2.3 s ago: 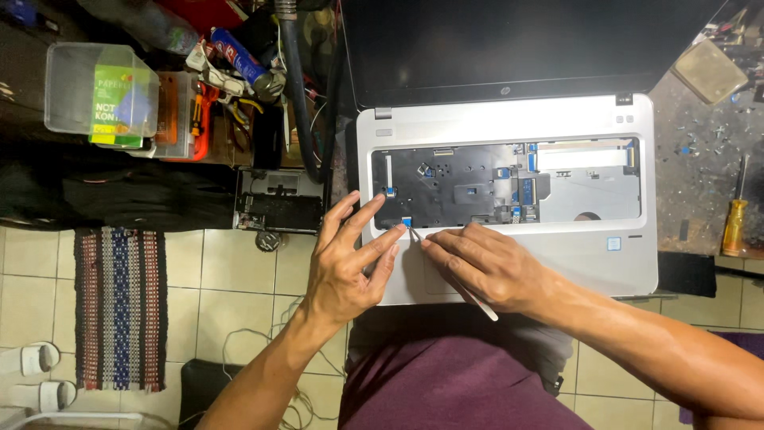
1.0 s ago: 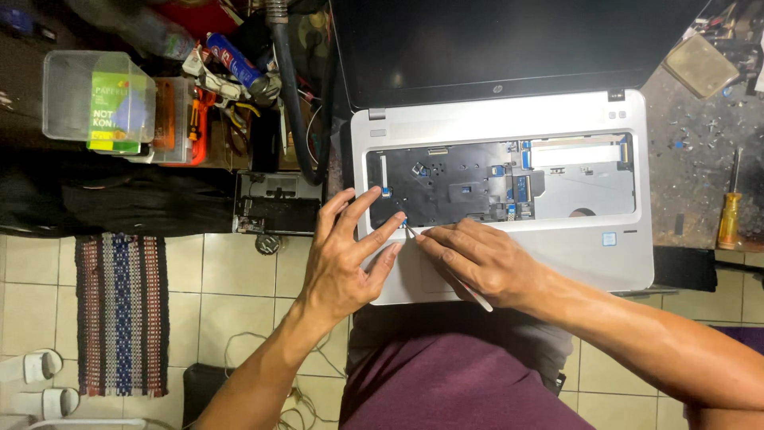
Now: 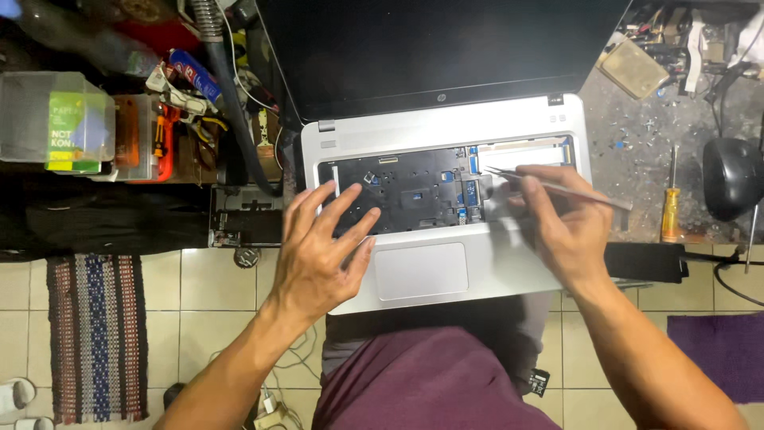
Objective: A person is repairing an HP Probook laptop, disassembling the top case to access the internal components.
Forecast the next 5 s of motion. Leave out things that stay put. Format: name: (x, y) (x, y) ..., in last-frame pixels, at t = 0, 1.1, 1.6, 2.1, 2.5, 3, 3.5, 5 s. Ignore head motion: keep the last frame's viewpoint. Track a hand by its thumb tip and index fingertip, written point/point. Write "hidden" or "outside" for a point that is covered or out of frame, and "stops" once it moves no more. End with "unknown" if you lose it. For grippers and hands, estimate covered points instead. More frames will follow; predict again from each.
metal tweezers with red grip: (557, 189) (541, 132) (536, 134) (537, 131) (537, 130) (536, 131) (536, 132) (545, 162)
left hand: (372, 238)/(380, 214) (460, 177)/(471, 158) (460, 176)/(472, 159) (461, 177)/(474, 158) (460, 177)/(472, 159) (464, 177)/(471, 156) (461, 173)/(473, 155) (458, 184)/(470, 172)
right hand: (517, 178)/(509, 173) (518, 128)/(513, 136) (519, 128)/(510, 137) (517, 126)/(511, 137) (515, 127)/(509, 138) (513, 128)/(508, 138) (512, 129)/(507, 138) (515, 159)/(508, 163)

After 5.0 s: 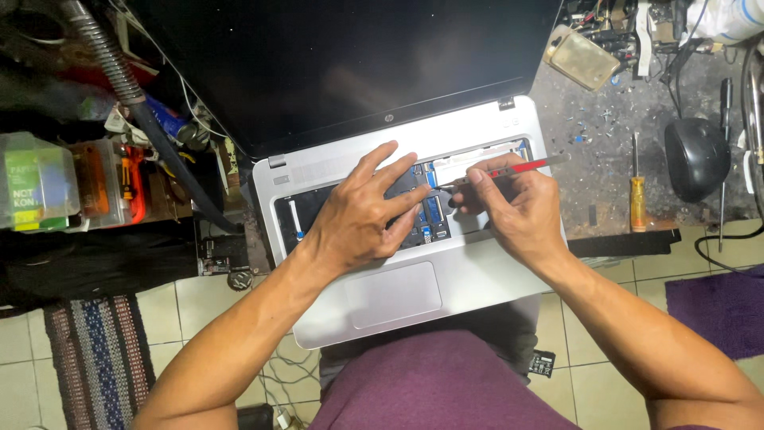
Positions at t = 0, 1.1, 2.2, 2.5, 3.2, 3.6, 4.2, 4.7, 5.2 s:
metal tweezers with red grip: (499, 173) (499, 174) (499, 171) (498, 170) (501, 170) (498, 167) (476, 245) (471, 241) (468, 236)
right hand: (468, 174)/(464, 177) (466, 174)/(460, 178) (474, 166)/(469, 170) (470, 167)/(464, 172) (468, 168)/(464, 168) (473, 163)/(466, 166) (467, 228)/(450, 217) (466, 225)/(448, 211) (466, 232)/(444, 212)

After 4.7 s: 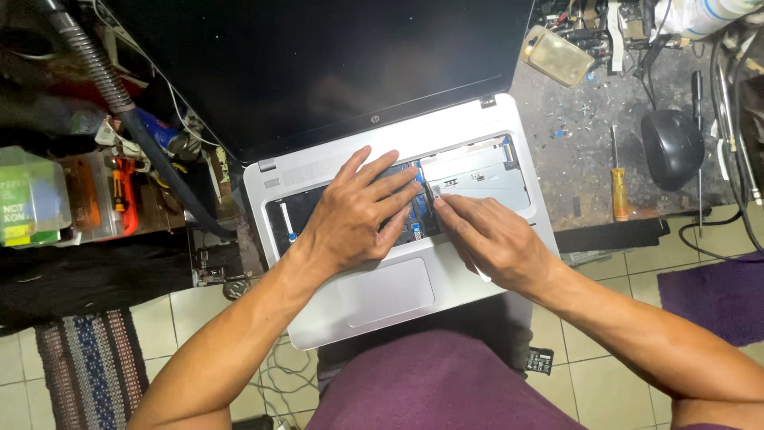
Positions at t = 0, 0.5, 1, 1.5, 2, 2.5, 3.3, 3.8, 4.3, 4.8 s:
right hand: (451, 217)/(433, 204) (452, 225)/(431, 206) (452, 227)/(432, 208) (449, 230)/(433, 216) (448, 233)/(430, 215) (447, 233)/(430, 216) (445, 232)/(430, 217) (448, 233)/(432, 215) (455, 233)/(433, 214) (456, 232)/(432, 214)

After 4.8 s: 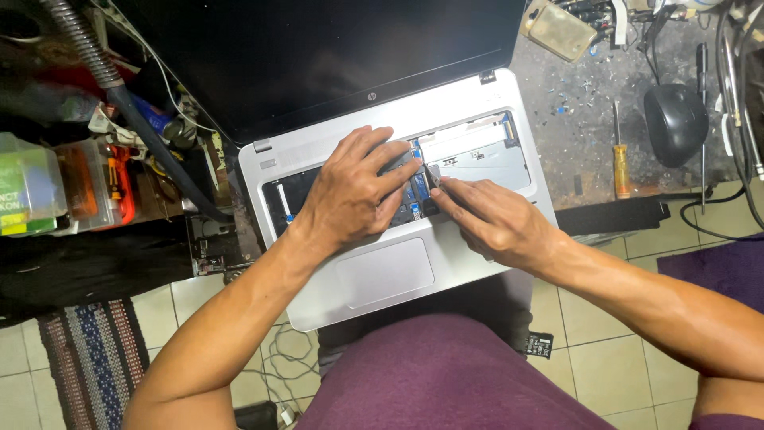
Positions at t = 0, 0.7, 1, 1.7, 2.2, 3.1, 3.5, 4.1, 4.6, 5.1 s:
metal tweezers with red grip: (455, 210) (457, 209) (458, 209) (508, 157) (494, 146) (461, 115) (466, 118) stops
left hand: (404, 182)/(419, 165) (404, 181)/(419, 162) (405, 182)/(419, 163) (404, 187)/(417, 165) (406, 185)/(416, 157) (392, 183)/(399, 158) (393, 179)/(400, 154) (392, 177)/(397, 151) (388, 178)/(398, 153) (383, 175)/(396, 153)
right hand: (456, 210)/(432, 193) (457, 202)/(433, 194) (456, 201)/(433, 194) (481, 149)/(478, 136) (469, 142)/(455, 137) (442, 113)/(436, 121) (443, 118)/(437, 123) stops

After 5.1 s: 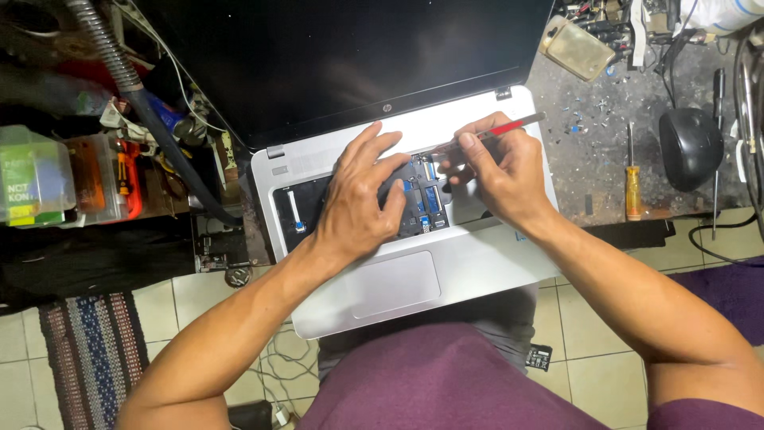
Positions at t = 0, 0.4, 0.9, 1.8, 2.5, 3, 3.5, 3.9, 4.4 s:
metal tweezers with red grip: (483, 135) (481, 135) (483, 135) (513, 218) (494, 245) (492, 242) (484, 277) (476, 273) (475, 274)
left hand: (396, 185)/(410, 163) (402, 190)/(411, 164) (396, 187)/(412, 164) (384, 204)/(417, 166) (404, 258)/(418, 231) (405, 258)/(418, 231) (412, 258)/(423, 225) stops
right hand: (461, 134)/(456, 139) (459, 132)/(453, 141) (461, 131)/(454, 142) (480, 215)/(471, 203) (470, 239)/(459, 230) (472, 234)/(459, 228) (478, 266)/(461, 263) (480, 274)/(457, 263) (478, 273)/(455, 262)

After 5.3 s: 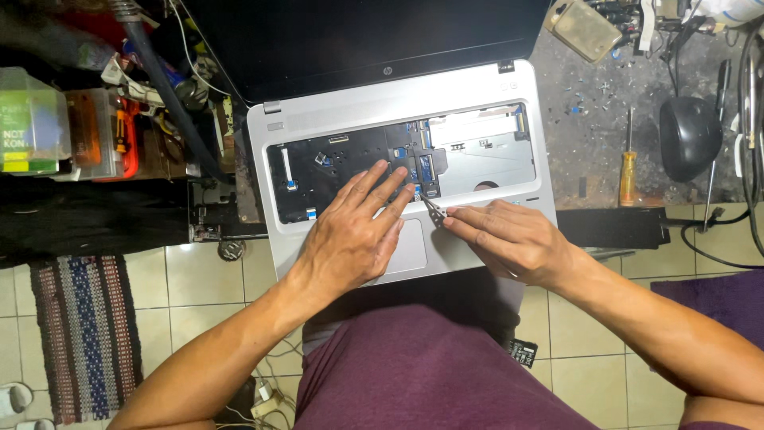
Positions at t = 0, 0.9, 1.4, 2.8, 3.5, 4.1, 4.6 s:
metal tweezers with red grip: (468, 236) (468, 234) (468, 233) (510, 206) (490, 177) (536, 145) (552, 143)
left hand: (399, 224)/(413, 191) (398, 222)/(415, 200) (398, 221)/(415, 198) (342, 197)/(337, 164) (307, 194)/(326, 160) (308, 193)/(322, 176) (303, 188)/(316, 171)
right hand: (465, 226)/(445, 223) (466, 223)/(445, 221) (464, 222)/(444, 220) (490, 201)/(488, 187) (473, 173)/(476, 161) (516, 139)/(525, 122) (535, 137)/(544, 122)

